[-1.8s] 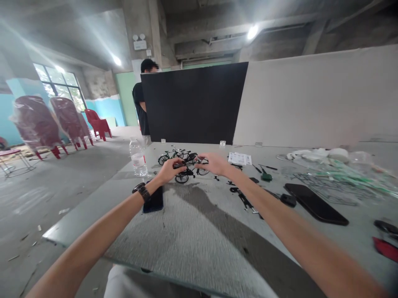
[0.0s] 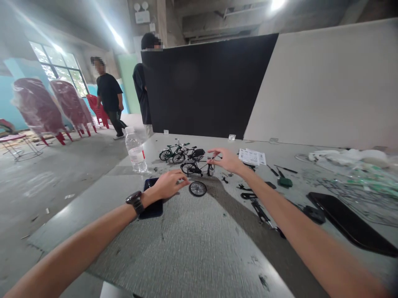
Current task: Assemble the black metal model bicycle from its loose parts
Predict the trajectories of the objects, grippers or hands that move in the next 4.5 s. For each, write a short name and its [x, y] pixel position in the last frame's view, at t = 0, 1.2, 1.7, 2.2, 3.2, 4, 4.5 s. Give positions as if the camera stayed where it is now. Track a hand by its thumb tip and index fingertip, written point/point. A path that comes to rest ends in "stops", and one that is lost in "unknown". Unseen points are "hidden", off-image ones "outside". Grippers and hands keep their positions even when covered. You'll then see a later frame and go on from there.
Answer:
small green cargo box: [285, 182] [285, 182] hidden hidden [165, 154] [163, 155] [166, 153]
left hand: [189, 181]/[188, 184] [183, 175]/[181, 176] [179, 168]/[178, 173] [168, 161]/[168, 162] [167, 162]/[166, 158] [163, 162]/[164, 158] [183, 165]/[182, 157]
right hand: [206, 161]/[207, 154] [224, 189]/[221, 191] unknown

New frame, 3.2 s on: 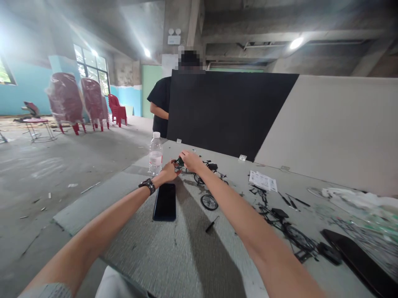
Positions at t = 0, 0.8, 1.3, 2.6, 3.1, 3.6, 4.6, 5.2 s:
black model bicycle: [212, 175] [212, 175] [213, 184] [202, 176] [202, 176] [200, 175] [193, 177] [193, 176]
small black cargo box: [279, 214] [279, 214] [279, 214] [279, 214] [282, 212] [243, 184] [187, 172] [186, 171]
left hand: [179, 170]/[179, 167] [176, 169]/[178, 166] [197, 176]/[196, 168] [188, 172]/[186, 167] [188, 174]/[185, 167] [188, 175]/[187, 167] [186, 175]/[187, 172] [187, 175]/[189, 172]
right hand: [186, 161]/[181, 158] [185, 164]/[180, 158] [226, 184]/[224, 176] [253, 174]/[251, 175] [278, 218]/[273, 212] [237, 180]/[233, 177] [189, 173]/[185, 172] [191, 171]/[187, 170]

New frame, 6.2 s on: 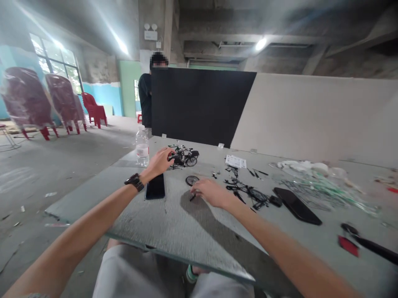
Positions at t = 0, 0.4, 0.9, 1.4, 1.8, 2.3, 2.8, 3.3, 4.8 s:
small black screwdriver: [193, 196] hidden hidden hidden hidden hidden hidden [202, 188] [204, 190]
black model bicycle frame: hidden hidden hidden hidden [235, 181] [225, 171] [202, 179] [191, 174] [191, 177]
left hand: [173, 159]/[175, 154] [193, 167]/[194, 168] [197, 186]/[197, 183] [195, 185]/[194, 184] [196, 184]/[194, 184] [201, 185]/[200, 182] [204, 179]/[202, 178] [192, 168]/[192, 172] [198, 175]/[194, 179]
right hand: [196, 193]/[191, 195] [197, 189]/[192, 189] [254, 183]/[253, 180] [239, 191]/[245, 183] [236, 184]/[242, 180] [223, 176]/[229, 174] [199, 181]/[197, 180] [204, 188]/[199, 188] [222, 180]/[220, 177]

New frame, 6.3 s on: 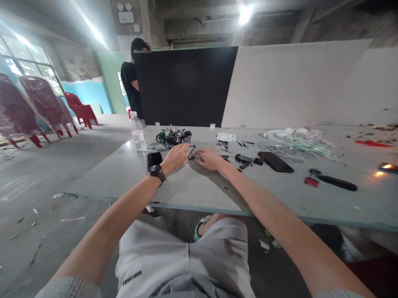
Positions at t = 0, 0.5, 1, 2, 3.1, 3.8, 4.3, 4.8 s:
black model bicycle frame: [192, 151] [186, 148] [184, 147] [183, 149] [184, 150] [186, 150] stops
right hand: [195, 159]/[192, 157] [196, 160]/[194, 157] [238, 153]/[238, 151] [241, 155]/[237, 155] [227, 154]/[224, 155] [227, 147]/[224, 145] [222, 150]/[221, 150] [221, 142]/[222, 145]

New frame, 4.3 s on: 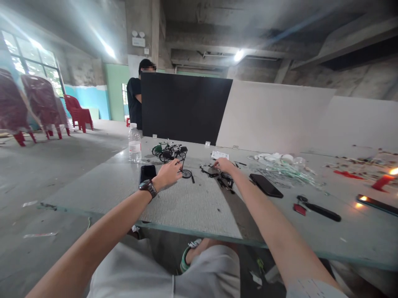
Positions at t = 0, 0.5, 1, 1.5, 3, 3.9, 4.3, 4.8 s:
right hand: [215, 169]/[214, 168] [215, 161]/[216, 164] [213, 159]/[211, 161] [214, 160]/[214, 159] [204, 169]/[203, 164] [191, 166]/[187, 161] [186, 167]/[183, 167] [198, 167]/[196, 168]

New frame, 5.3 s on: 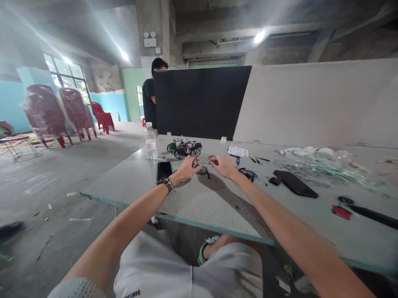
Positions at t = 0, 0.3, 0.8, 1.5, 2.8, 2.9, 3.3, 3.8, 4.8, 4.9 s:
left hand: [201, 166]/[199, 162] [201, 165]/[200, 160] [203, 167]/[200, 154] [203, 167]/[200, 155] [200, 160]/[197, 156] stops
right hand: [210, 163]/[207, 159] [206, 160]/[204, 158] [207, 159]/[205, 158] [203, 160]/[202, 161] [205, 157]/[201, 155] [203, 159]/[202, 155] [202, 160]/[200, 158] [201, 161]/[200, 159] stops

